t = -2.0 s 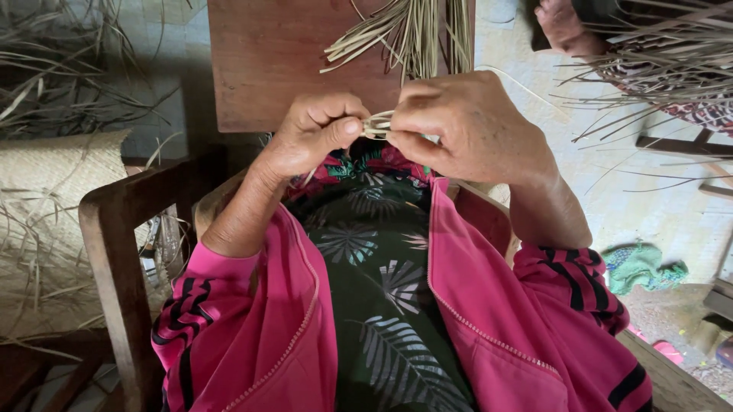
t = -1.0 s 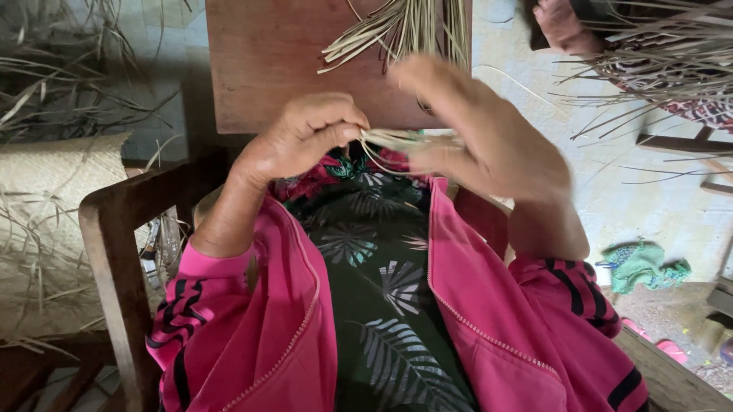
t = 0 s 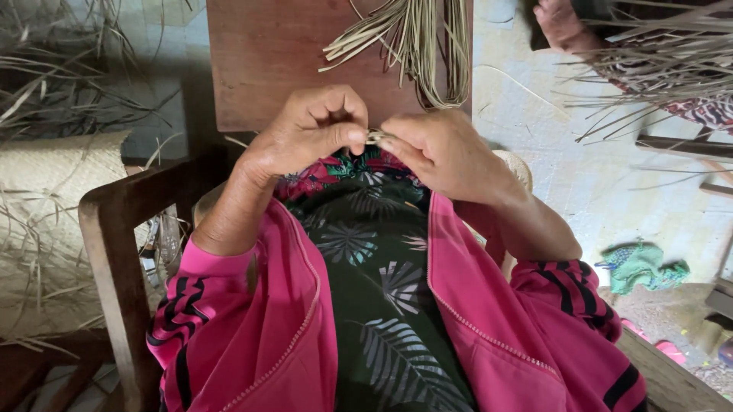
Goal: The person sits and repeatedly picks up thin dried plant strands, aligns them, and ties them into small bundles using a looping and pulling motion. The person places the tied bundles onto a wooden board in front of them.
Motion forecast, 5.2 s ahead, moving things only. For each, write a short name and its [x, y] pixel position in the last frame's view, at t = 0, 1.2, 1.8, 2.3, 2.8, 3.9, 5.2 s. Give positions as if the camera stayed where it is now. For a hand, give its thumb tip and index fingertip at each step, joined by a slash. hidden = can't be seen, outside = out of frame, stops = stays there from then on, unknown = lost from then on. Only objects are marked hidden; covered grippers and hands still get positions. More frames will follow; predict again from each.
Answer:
small knotted bunch of dried strands: [373, 136] [375, 122] [375, 112] [378, 116] [382, 116] [378, 121] [374, 115]
left hand: [368, 133]/[370, 125] [375, 123]/[384, 118] [366, 117]/[371, 105] [368, 121]/[375, 116] [371, 117]/[375, 110] [367, 124]/[375, 125] [366, 113]/[367, 123]
right hand: [382, 143]/[396, 153] [384, 122]/[393, 152] [384, 127]/[390, 118] [395, 114]/[394, 115] [393, 133]/[394, 127] [395, 122]/[395, 125] [377, 153]/[363, 139]

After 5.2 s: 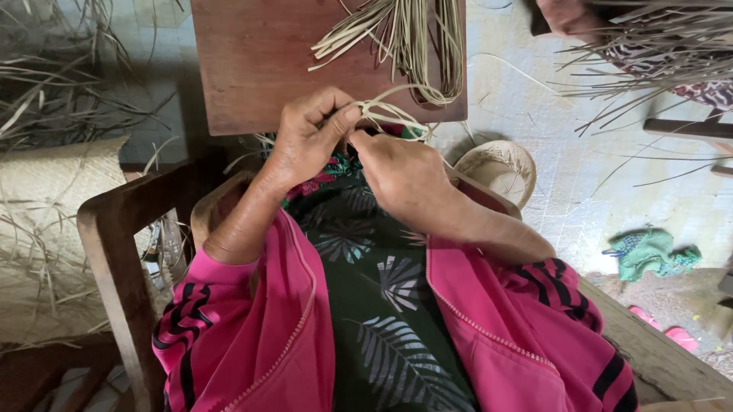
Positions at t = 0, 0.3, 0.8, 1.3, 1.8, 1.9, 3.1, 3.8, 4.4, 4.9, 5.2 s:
small knotted bunch of dried strands: [364, 110] [361, 110] [359, 119] [355, 118] [357, 117] [355, 115] [353, 130] [369, 110] [377, 107] [382, 107] [373, 106]
left hand: [356, 109]/[358, 119] [356, 116]/[357, 117] [352, 128]/[360, 123] [352, 119]/[357, 114] [351, 123]/[362, 122] [349, 120]/[362, 120] [339, 108]/[359, 122] [367, 133]/[350, 105] [369, 118]/[361, 122] [372, 120]/[386, 94] [367, 112]/[374, 108]
right hand: [368, 149]/[354, 136] [370, 146]/[346, 122] [384, 134]/[387, 137] [352, 152]/[360, 142] [380, 120]/[385, 127] [373, 115]/[379, 117] [359, 155]/[377, 160] [393, 99]/[421, 129] [390, 95]/[417, 124] [394, 99]/[413, 118] [378, 112]/[382, 84]

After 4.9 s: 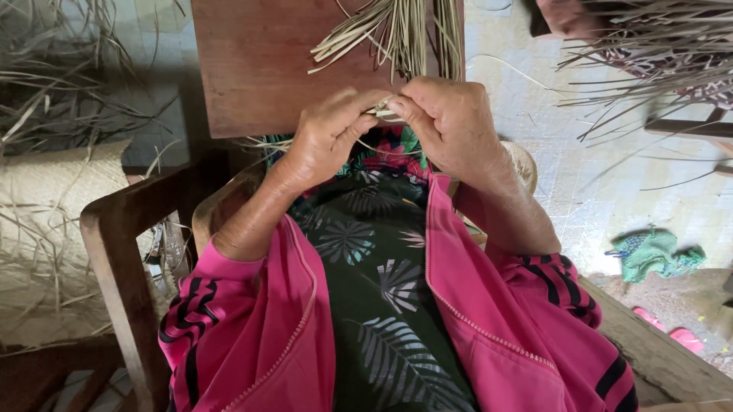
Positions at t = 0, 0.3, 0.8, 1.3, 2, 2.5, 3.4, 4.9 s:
small knotted bunch of dried strands: [381, 109] [373, 108] [363, 109] [361, 106] [367, 111] [381, 114] [391, 130] [391, 83]
left hand: [372, 121]/[386, 95] [367, 113]/[373, 109] [364, 109]/[370, 102] [370, 108]/[373, 92] [371, 113]/[376, 102] [375, 117]/[382, 117] [381, 135]/[387, 138] [379, 144]/[366, 124]
right hand: [393, 100]/[412, 119] [377, 113]/[381, 85] [374, 130]/[367, 119] [371, 128]/[352, 113] [400, 115]/[395, 111] [397, 116]/[399, 138] [407, 121]/[403, 136] [405, 97]/[404, 85]

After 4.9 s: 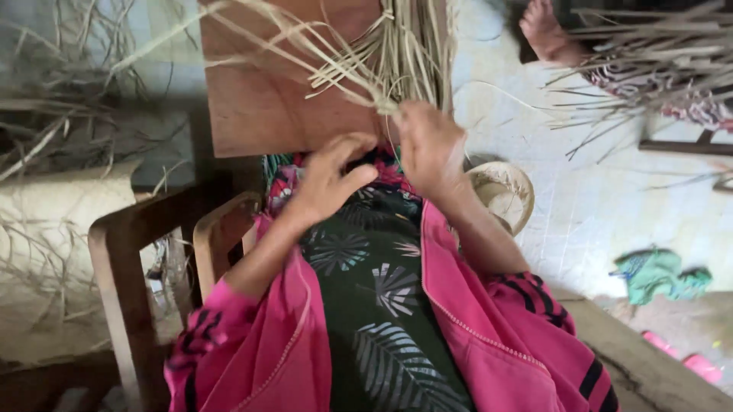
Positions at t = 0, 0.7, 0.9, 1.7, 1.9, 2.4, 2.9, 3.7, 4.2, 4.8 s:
small knotted bunch of dried strands: [386, 108] [328, 122] [326, 114] [334, 112] [330, 114] [331, 129] [354, 120] [351, 136] [349, 131] [354, 128]
left hand: [375, 162]/[363, 144] [267, 49]/[291, 85] [262, 45]/[288, 79] [281, 52]/[301, 75] [275, 49]/[296, 75] [267, 47]/[298, 86] [301, 76]/[356, 79] [340, 112]/[342, 127] [352, 112]/[340, 121] [350, 117]/[350, 116]
right hand: [399, 120]/[398, 109] [345, 147]/[347, 143] [349, 149]/[351, 134] [360, 107]/[363, 114] [350, 128]/[353, 128] [336, 140]/[352, 104] [357, 136]/[348, 142] [360, 149]/[348, 162] [357, 141]/[347, 159] [367, 135]/[359, 161]

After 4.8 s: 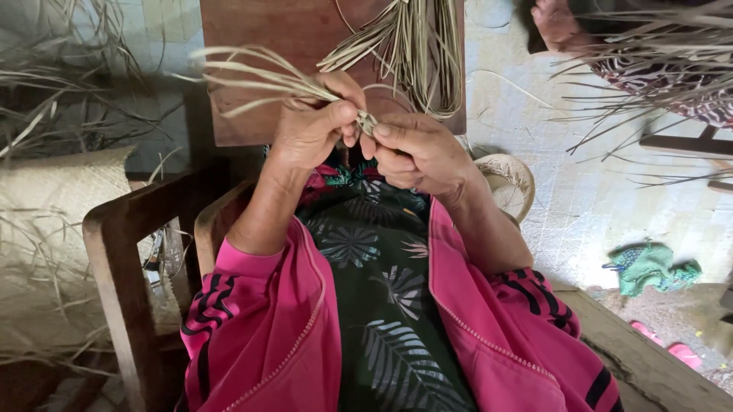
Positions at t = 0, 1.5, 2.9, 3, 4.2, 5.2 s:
small knotted bunch of dried strands: [365, 121] [354, 91] [349, 89] stops
thick tied bundle of cut strands: [399, 25] [399, 25] [399, 25] [399, 25] outside [385, 8]
left hand: [359, 108]/[359, 106] [322, 46]/[344, 26] [321, 52]/[343, 56] [356, 37]/[362, 18] outside outside
right hand: [377, 128]/[368, 155] [353, 119]/[363, 129] [415, 70]/[439, 38] [413, 79]/[429, 43] [380, 80]/[378, 75] [417, 92]/[421, 107]

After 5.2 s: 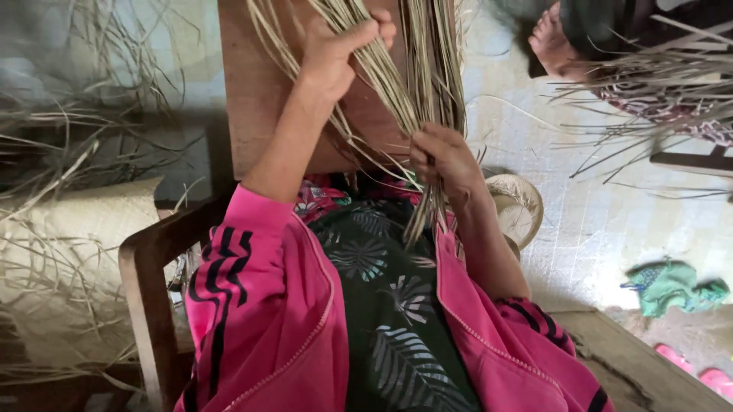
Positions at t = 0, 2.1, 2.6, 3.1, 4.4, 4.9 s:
single dried strand: hidden hidden hidden hidden [440, 119] [425, 139]
left hand: [377, 27]/[382, 20] [374, 139]/[365, 126] [377, 146]/[366, 126] [376, 138]/[369, 129] [364, 138]/[367, 142] [417, 142]/[414, 103]

